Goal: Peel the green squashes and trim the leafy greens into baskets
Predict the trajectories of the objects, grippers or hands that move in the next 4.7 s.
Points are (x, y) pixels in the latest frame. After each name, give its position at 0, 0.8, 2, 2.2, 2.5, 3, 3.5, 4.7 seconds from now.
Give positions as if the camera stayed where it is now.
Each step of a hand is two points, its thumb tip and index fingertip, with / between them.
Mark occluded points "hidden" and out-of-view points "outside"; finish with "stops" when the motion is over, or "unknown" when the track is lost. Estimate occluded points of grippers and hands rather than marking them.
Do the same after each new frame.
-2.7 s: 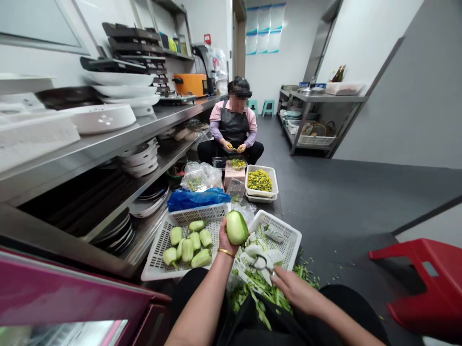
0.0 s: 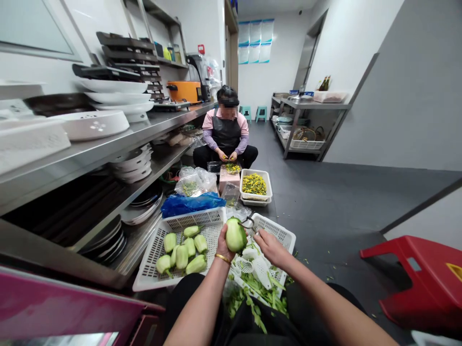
pale green squash: (235, 236) (238, 236) (231, 231) (235, 234) (228, 230) (227, 230) (227, 232) (237, 239)
metal vegetable peeler: (250, 225) (261, 232) (252, 242) (242, 228) (259, 268) (251, 259) (250, 248) (264, 283)
left hand: (227, 223)/(236, 223) (231, 225)/(243, 227) (223, 225)/(227, 220) (227, 226)/(228, 220) (220, 224)/(226, 222) (219, 225)/(225, 223) (215, 223)/(225, 222) (228, 225)/(237, 225)
right hand: (253, 233)/(258, 241) (266, 242)/(267, 249) (256, 255)/(259, 263) (249, 242)/(251, 248) (263, 277)/(265, 285) (253, 271)/(253, 275) (254, 261)/(254, 266) (269, 285)/(270, 295)

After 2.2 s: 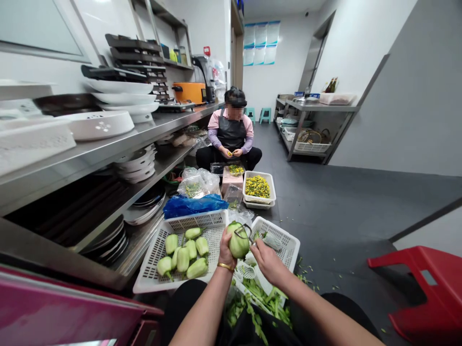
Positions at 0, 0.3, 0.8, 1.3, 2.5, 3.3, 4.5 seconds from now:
pale green squash: (238, 241) (231, 236) (230, 236) (230, 238) (240, 246) (233, 239) (231, 238)
metal vegetable peeler: (246, 235) (263, 278) (254, 268) (254, 256) (268, 295) (254, 233) (255, 283)
left hand: (231, 232)/(232, 226) (223, 229)/(229, 227) (222, 230)/(228, 228) (218, 228)/(228, 227) (231, 230)/(240, 231) (222, 229)/(232, 229) (226, 231)/(224, 227)
right hand: (253, 250)/(255, 257) (267, 289)/(270, 297) (257, 281)/(257, 286) (258, 271)/(258, 276) (274, 298)/(275, 309) (258, 245)/(256, 252) (260, 288)/(256, 289)

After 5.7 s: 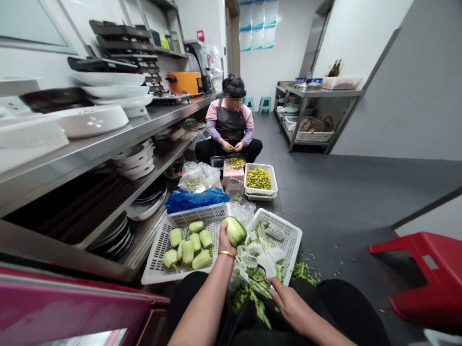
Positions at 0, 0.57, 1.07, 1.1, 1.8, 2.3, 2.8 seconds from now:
pale green squash: (235, 231) (234, 227) (238, 232) (238, 233) (255, 244) (250, 238) (242, 233)
metal vegetable peeler: (264, 276) (271, 269) (265, 284) (268, 289) (264, 236) (259, 235) (269, 243)
left hand: (227, 221)/(230, 220) (225, 221)/(230, 217) (230, 225)/(233, 216) (229, 225)/(233, 217) (244, 228)/(252, 226) (244, 230)/(245, 223) (231, 223)/(242, 224)
right hand: (267, 278)/(263, 278) (277, 278)/(273, 279) (270, 286)/(268, 289) (273, 290)/(272, 294) (265, 255)/(264, 254) (266, 253)/(265, 255) (274, 256)/(272, 261)

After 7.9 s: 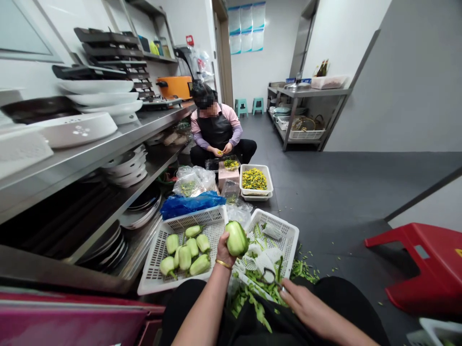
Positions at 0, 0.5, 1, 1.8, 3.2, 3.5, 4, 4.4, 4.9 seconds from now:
pale green squash: (236, 239) (240, 242) (232, 237) (227, 235) (238, 239) (233, 237) (238, 241) (237, 241) (239, 246)
metal vegetable peeler: (273, 278) (249, 231) (248, 237) (265, 250) (259, 264) (252, 239) (258, 236) (256, 253) (250, 229)
left hand: (229, 231)/(235, 225) (235, 237)/(236, 223) (225, 231)/(231, 229) (221, 229)/(232, 225) (230, 232)/(233, 226) (224, 231)/(230, 229) (229, 229)/(240, 232) (231, 234)/(238, 230) (230, 236)/(241, 232)
right hand: (281, 292)/(282, 299) (255, 246)/(255, 250) (255, 254)/(255, 256) (262, 256)/(258, 258) (262, 281)/(261, 281) (257, 257)/(257, 258) (263, 247)/(262, 249) (258, 261)/(257, 261) (257, 245)/(258, 248)

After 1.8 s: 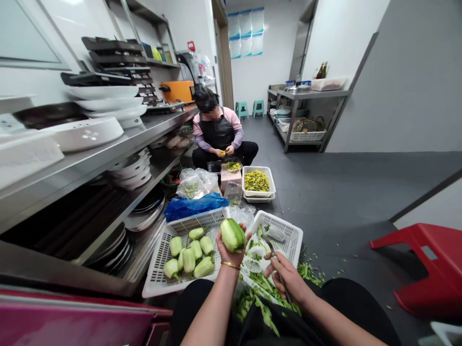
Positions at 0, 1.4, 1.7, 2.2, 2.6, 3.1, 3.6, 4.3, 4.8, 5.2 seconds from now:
pale green squash: (232, 235) (243, 240) (237, 238) (243, 241) (243, 241) (243, 244) (240, 239) (237, 239) (235, 239) (237, 243)
metal vegetable peeler: (271, 250) (265, 264) (257, 240) (263, 236) (262, 253) (256, 229) (252, 235) (257, 259) (254, 255) (248, 233)
left hand: (227, 230)/(237, 226) (236, 232)/(238, 227) (230, 231)/(235, 229) (234, 230)/(245, 233) (237, 235)/(243, 231) (235, 236)/(247, 233) (230, 233)/(239, 229) (226, 232)/(234, 227) (225, 230)/(233, 228) (227, 235)/(240, 224)
right hand: (268, 255)/(265, 258) (269, 281)/(267, 281) (263, 257)/(263, 258) (269, 247)/(268, 249) (264, 261)/(263, 261) (263, 245)/(264, 248) (260, 252)/(259, 254) (260, 272)/(258, 270) (258, 270)/(256, 267) (256, 248)/(255, 250)

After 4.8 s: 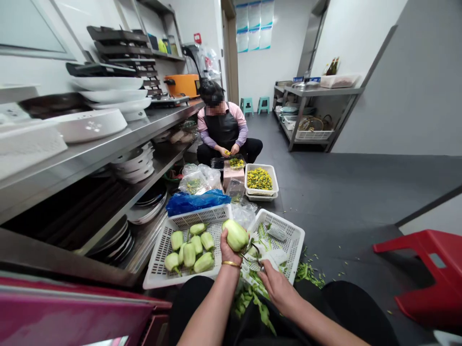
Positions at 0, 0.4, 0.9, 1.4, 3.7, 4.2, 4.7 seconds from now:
pale green squash: (235, 235) (237, 240) (234, 235) hidden (211, 224) stops
metal vegetable peeler: (255, 254) (250, 231) (278, 291) (280, 269) hidden hidden hidden
dark green squash in white foam net: (277, 233) (277, 233) (277, 233) (277, 233) (270, 236) (262, 239) (271, 213)
right hand: (259, 269)/(256, 266) (257, 248)/(257, 250) (285, 304)/(282, 303) (287, 280)/(286, 279) unknown

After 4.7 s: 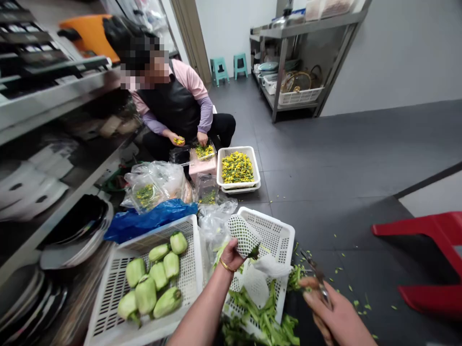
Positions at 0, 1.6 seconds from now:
left hand: (237, 236)/(249, 237) outside

